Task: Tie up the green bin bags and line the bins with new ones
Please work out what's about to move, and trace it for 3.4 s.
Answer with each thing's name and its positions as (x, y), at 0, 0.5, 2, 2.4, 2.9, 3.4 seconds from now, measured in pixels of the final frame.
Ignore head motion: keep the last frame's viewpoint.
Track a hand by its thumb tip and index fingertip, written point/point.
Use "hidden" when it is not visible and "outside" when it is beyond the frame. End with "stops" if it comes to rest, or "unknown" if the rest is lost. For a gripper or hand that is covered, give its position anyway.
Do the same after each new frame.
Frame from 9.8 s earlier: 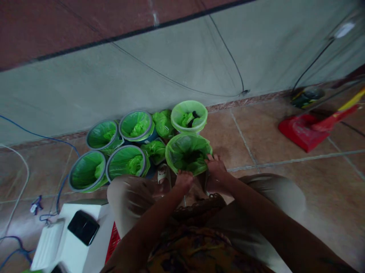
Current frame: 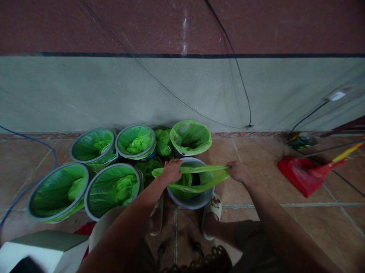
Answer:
green drawstring bin bag with rubbish: (194, 178) (196, 178) (186, 172) (188, 176) (191, 179) (195, 181)
left hand: (180, 171)/(184, 163) (197, 172)/(196, 171) (190, 151)/(191, 153) (188, 139)/(188, 142) (201, 154)/(204, 157) (200, 169)/(202, 175)
right hand: (226, 169)/(226, 173) (227, 169)/(223, 170) (187, 187)/(187, 190) (213, 151)/(208, 154) (206, 152)/(202, 163) (216, 145)/(208, 144)

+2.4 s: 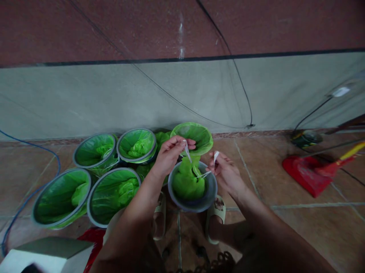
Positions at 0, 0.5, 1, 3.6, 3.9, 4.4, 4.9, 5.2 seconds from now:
green drawstring bin bag with rubbish: (188, 180) (192, 183) stops
left hand: (187, 143)/(187, 145) (201, 157)/(204, 159) (201, 172)/(204, 177) (198, 164)/(199, 166) (189, 164)/(189, 168) (205, 169)/(203, 167) (203, 164)/(200, 168) (201, 166)/(198, 165)
right hand: (213, 154)/(208, 156) (206, 155)/(202, 166) (216, 147)/(208, 146) (209, 157)/(207, 164) (215, 159)/(217, 168) (206, 161)/(211, 170) (201, 163)/(199, 167) (201, 168)/(203, 171)

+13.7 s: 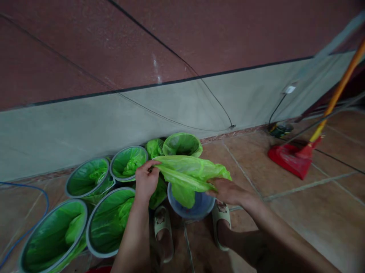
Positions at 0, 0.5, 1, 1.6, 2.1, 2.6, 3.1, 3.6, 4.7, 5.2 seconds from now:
empty green drawstring bin bag: (189, 176) (197, 169) (196, 162) (207, 151) (208, 175) (214, 161) (221, 174) (221, 200) (244, 244) (210, 245)
left hand: (156, 168)/(161, 165) (177, 170)/(175, 176) (161, 171)/(164, 160) (170, 176)/(172, 176) (178, 176)/(181, 176) (165, 169)/(167, 161) (158, 169)/(160, 165) (162, 180)/(161, 183) (154, 211)/(158, 201) (153, 198)/(159, 182)
right hand: (207, 192)/(207, 185) (207, 174)/(199, 168) (226, 159)/(221, 160) (196, 175)/(191, 170) (215, 160)/(209, 157) (263, 152)/(258, 144) (297, 170)/(287, 160) (303, 184)/(285, 175) (317, 200)/(303, 195) (260, 229)/(252, 202)

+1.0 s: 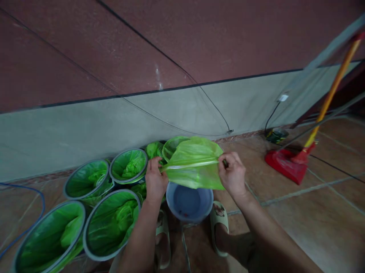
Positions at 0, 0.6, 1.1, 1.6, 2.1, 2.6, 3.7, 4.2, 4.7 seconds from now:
empty green drawstring bin bag: (194, 165) (205, 153) (205, 176) (211, 163) (218, 176) (217, 201) (239, 243) (206, 244) (203, 240)
left hand: (161, 173)/(164, 161) (169, 177)/(171, 177) (177, 178)/(180, 177) (165, 170)/(166, 163) (157, 170)/(159, 167) (161, 181)/(160, 183) (153, 210)/(157, 201) (152, 198)/(158, 183) (154, 200)/(158, 183)
right hand: (222, 161)/(218, 163) (194, 176)/(189, 172) (212, 162)/(206, 160) (256, 155)/(251, 147) (287, 173)/(279, 163) (293, 186)/(278, 178) (306, 201)/(295, 196) (255, 230)/(247, 203) (237, 204)/(230, 201)

